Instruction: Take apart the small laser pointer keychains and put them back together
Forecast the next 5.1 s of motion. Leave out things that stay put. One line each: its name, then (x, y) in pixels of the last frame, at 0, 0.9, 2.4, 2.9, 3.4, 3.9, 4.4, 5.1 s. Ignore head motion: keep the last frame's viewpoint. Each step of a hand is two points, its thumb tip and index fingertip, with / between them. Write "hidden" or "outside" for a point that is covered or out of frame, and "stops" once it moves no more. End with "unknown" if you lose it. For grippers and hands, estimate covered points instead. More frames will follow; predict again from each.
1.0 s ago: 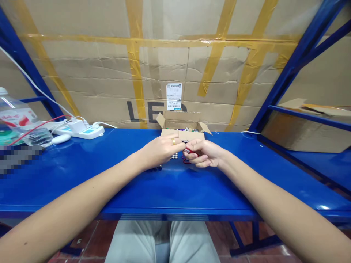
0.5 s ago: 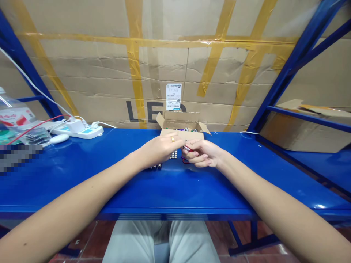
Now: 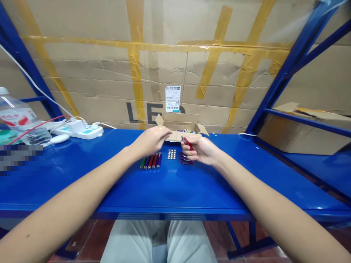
small open cardboard box: (182, 130) (183, 132) (225, 139) (249, 144) (258, 141) (256, 143) stops
red laser pointer: (188, 144) (203, 135) hidden hidden hidden (189, 143) (172, 140) (170, 137)
left hand: (167, 136)/(171, 136) (189, 124)/(193, 124) (204, 134)/(202, 135) (189, 121)/(191, 122) (155, 129)/(158, 131) (177, 145)/(177, 137) (172, 143)/(173, 137) (170, 141)/(172, 135)
right hand: (184, 139)/(185, 142) (200, 136)/(202, 138) (229, 148)/(231, 152) (247, 156)/(248, 156) (245, 146)/(246, 148) (188, 132)/(188, 140) (176, 141)/(177, 144) (189, 166)/(187, 166)

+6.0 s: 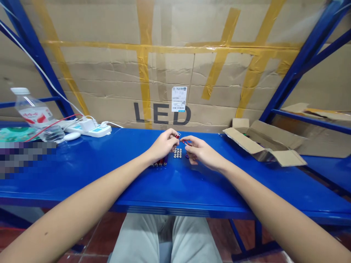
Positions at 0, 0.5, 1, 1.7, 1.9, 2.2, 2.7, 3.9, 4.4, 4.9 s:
red laser pointer: (177, 137) (178, 140) (175, 142) (179, 145) (180, 147) (180, 146) (181, 144) (188, 140) stops
left hand: (178, 141)/(178, 138) (183, 142)/(183, 143) (183, 142)/(183, 142) (187, 146)/(185, 138) (186, 146)/(186, 141) (186, 146)/(187, 147) (184, 145)/(182, 141) (163, 121)/(177, 129) (163, 118)/(178, 127) (162, 119)/(178, 126)
right hand: (184, 147)/(180, 141) (185, 141)/(182, 145) (186, 141)/(187, 145) (192, 142)/(187, 144) (192, 141)/(188, 144) (189, 144)/(187, 147) (192, 140)/(189, 145) stops

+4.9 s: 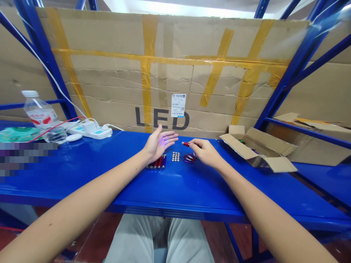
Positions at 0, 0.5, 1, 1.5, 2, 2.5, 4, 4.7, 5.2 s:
red laser pointer: (186, 145) (187, 144) (188, 143) (190, 141) (192, 142) (191, 142) (177, 147) stops
purple laser pointer: (164, 161) (164, 161) (164, 161) (164, 161) (164, 161) (164, 161) (164, 161) (165, 164) (180, 161)
left hand: (162, 123)/(176, 130) (162, 124)/(176, 130) (161, 123)/(177, 131) (161, 123)/(177, 131) (162, 123)/(177, 131) (163, 123)/(177, 130) (171, 148)/(171, 146) (165, 153)/(165, 155) (172, 148)/(176, 151)
right hand: (189, 143)/(187, 148) (191, 143)/(188, 148) (192, 143)/(186, 145) (194, 142)/(189, 145) (195, 142)/(192, 146) (194, 142)/(191, 147) (181, 144)/(177, 145) (166, 162)/(166, 167) (185, 169)/(185, 166)

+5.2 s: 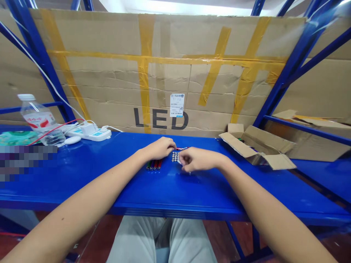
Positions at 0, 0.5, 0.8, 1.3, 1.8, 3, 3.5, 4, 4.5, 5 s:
purple laser pointer: (180, 161) (187, 145) (186, 144) (183, 147) stops
silver button battery: hidden hidden (162, 151) (165, 141) (181, 144) hidden hidden hidden hidden hidden
silver button battery: hidden hidden (165, 152) (165, 152) (165, 152) (165, 152) (165, 152) (165, 151) (180, 145) hidden
left hand: (171, 148)/(176, 151) (167, 152)/(175, 156) (159, 147)/(165, 150) (166, 143)/(166, 143) (177, 143)/(181, 143) (178, 145)/(181, 147) (166, 144)/(171, 147) (163, 151)/(165, 153) (177, 145)/(181, 146) (164, 153)/(165, 155)
right hand: (185, 170)/(186, 166) (189, 151)/(189, 145) (186, 151)/(183, 142) (183, 150)/(182, 152) (183, 148)/(178, 148) (181, 151)/(180, 152) (183, 150)/(177, 149) (181, 151)/(177, 151) (181, 150)/(180, 152) (182, 151)/(180, 153)

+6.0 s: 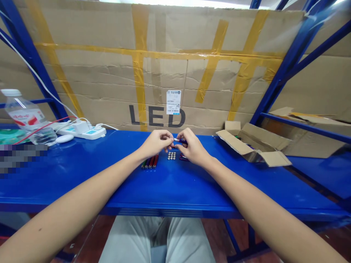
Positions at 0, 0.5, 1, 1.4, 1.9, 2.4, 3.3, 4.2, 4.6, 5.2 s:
right hand: (179, 143)/(178, 140) (180, 142)/(178, 145) (177, 145)/(180, 143) (179, 142)/(177, 145) (176, 146)/(179, 142) (179, 142)/(178, 143) (176, 148)/(180, 148) (176, 149)/(181, 145) (177, 148)/(182, 144) (177, 144)/(180, 142)

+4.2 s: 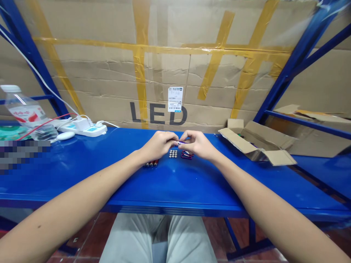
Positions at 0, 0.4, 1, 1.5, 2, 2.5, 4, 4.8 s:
purple laser pointer: (181, 143) (181, 143) (181, 139) (180, 137) (179, 140) (178, 137) (173, 137) (175, 140)
purple carabiner clip: (186, 157) (186, 157) (186, 157) (186, 157) (186, 157) (185, 153) (177, 143) (183, 134)
left hand: (176, 142)/(178, 144) (177, 141)/(179, 144) (177, 139)/(179, 140) (180, 146)/(182, 137) (179, 149)/(179, 133) (180, 146)/(178, 127) (175, 146)/(175, 128) (178, 138)/(181, 132)
right hand: (178, 147)/(182, 143) (179, 145)/(183, 142) (179, 141)/(181, 140) (179, 137)/(182, 139) (182, 134)/(183, 138) (187, 159)/(187, 160) (176, 145)/(170, 143) (183, 136)/(180, 133)

